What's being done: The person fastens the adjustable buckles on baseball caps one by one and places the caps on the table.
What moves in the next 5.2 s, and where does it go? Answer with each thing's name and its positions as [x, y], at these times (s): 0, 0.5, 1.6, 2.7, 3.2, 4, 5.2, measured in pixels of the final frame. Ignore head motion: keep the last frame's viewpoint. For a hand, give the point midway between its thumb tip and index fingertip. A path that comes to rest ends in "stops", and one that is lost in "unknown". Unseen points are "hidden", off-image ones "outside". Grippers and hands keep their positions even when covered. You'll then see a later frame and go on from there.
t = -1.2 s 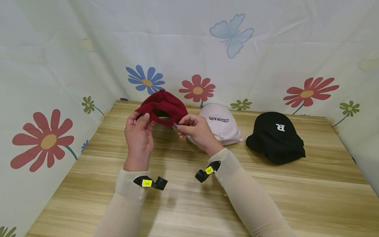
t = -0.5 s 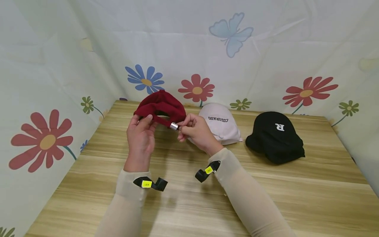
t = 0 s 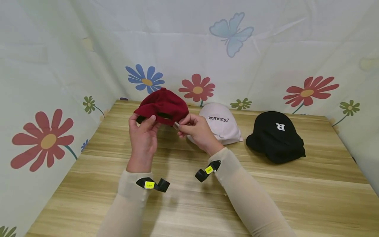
left hand: [145, 113] [147, 114] [149, 114] [153, 115] stops

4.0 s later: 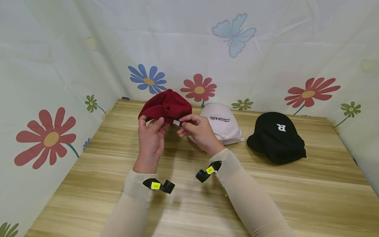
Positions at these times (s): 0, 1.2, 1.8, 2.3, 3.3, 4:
red baseball cap: [166, 107] [165, 107] [163, 109] [163, 112] [163, 117] hidden
left hand: [156, 114] [155, 114] [146, 113] [145, 115] [135, 121] unknown

